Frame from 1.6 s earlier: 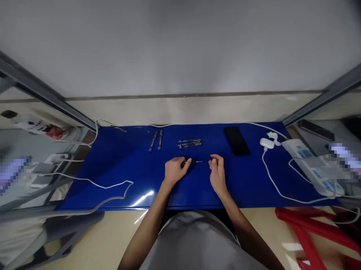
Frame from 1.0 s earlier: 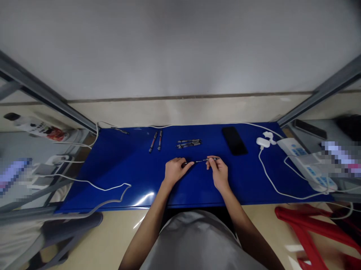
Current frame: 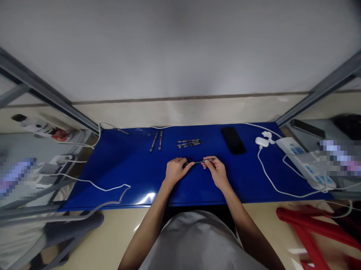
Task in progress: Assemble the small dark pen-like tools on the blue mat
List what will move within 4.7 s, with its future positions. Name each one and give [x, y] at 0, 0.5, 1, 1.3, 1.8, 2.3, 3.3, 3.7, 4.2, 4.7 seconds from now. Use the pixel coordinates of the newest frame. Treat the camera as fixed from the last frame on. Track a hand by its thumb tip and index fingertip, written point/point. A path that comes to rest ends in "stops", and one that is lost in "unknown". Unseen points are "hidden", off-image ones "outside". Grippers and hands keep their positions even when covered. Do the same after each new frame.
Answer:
dark pen with bluish barrel: [196, 163] [194, 167] [196, 165] [196, 165] [197, 167] [197, 167] [185, 160] [191, 159] [200, 165] [197, 168]
left hand: [193, 162]/[185, 166] [197, 169]/[190, 167] [195, 167]/[192, 166] [195, 167]/[191, 167] [198, 171]/[194, 167] [197, 169]/[193, 168] [184, 157]/[187, 158] [190, 158]/[190, 159] [202, 166]/[203, 167] [191, 161]/[200, 167]
right hand: [206, 160]/[204, 159] [198, 166]/[200, 166] [200, 163]/[200, 166] [199, 163]/[200, 167] [200, 163]/[204, 171] [200, 164]/[203, 173] [197, 168]/[194, 161] [203, 163]/[202, 161] [220, 151]/[212, 160] [219, 154]/[216, 164]

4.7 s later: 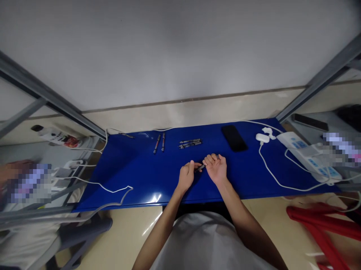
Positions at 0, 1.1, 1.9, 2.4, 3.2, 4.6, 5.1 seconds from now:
dark pen with bluish barrel: [199, 167] [199, 167] [200, 167] [200, 167] [194, 160] [165, 140] [165, 140]
left hand: [193, 160]/[202, 166] [191, 160]/[201, 166] [200, 165]/[202, 167] [202, 169]/[202, 166] [193, 159]/[192, 159] [188, 150]/[189, 146] [192, 146]/[190, 146]
right hand: [219, 152]/[217, 162] [218, 154]/[217, 162] [217, 153]/[217, 161] [218, 153]/[217, 161] [213, 152]/[206, 154] [194, 147]/[190, 147] [192, 144]/[191, 145]

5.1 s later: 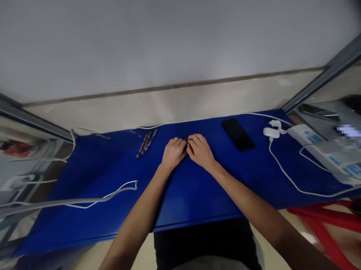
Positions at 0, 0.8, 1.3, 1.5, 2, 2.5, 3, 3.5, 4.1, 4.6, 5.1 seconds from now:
right hand: [188, 145]/[186, 146] [190, 143]/[189, 144] [192, 141]/[194, 148] [192, 141]/[195, 148] [192, 141]/[195, 149] [191, 142]/[192, 149] [190, 141]/[192, 149] [192, 142]/[193, 150] [191, 142]/[194, 151] [191, 141]/[193, 148] [193, 140]/[197, 145]

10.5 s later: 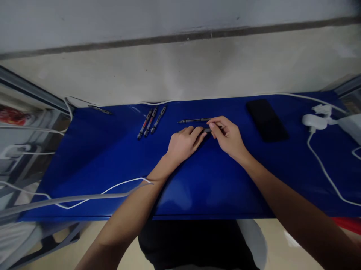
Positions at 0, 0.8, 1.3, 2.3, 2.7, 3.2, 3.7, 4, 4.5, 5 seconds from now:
gray pen cap with clip: [211, 130] [211, 129] [230, 122] [237, 117] stops
left hand: [206, 134]/[201, 131] [203, 132]/[203, 128] [205, 131]/[192, 138] [207, 135]/[197, 139] [202, 129]/[196, 136] [193, 123]/[189, 135] [191, 123]/[188, 135] [190, 121]/[187, 135] stops
right hand: [212, 124]/[208, 125] [210, 124]/[209, 122] [230, 116]/[228, 114] [205, 129]/[212, 143] [208, 124]/[209, 134] [212, 121]/[212, 129] [212, 120]/[213, 133] [211, 122]/[210, 128] [211, 122]/[210, 133] [209, 124]/[208, 130]

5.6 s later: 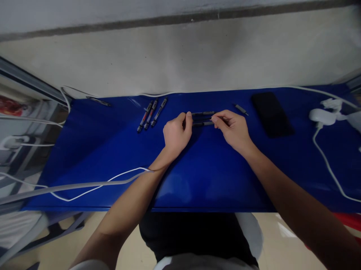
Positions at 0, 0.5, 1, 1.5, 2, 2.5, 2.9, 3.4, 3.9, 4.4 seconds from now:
left hand: [191, 112]/[187, 128] [191, 112]/[187, 128] [193, 113]/[189, 128] [207, 125]/[197, 133] [210, 127]/[196, 133] [207, 123]/[194, 133] stops
right hand: [211, 117]/[211, 121] [212, 117]/[211, 121] [212, 116]/[212, 119] [210, 118]/[213, 133] [215, 120]/[212, 138] [224, 113]/[223, 108] [222, 118]/[219, 114] [211, 122]/[207, 112] [217, 116]/[216, 107] [223, 117]/[225, 106]

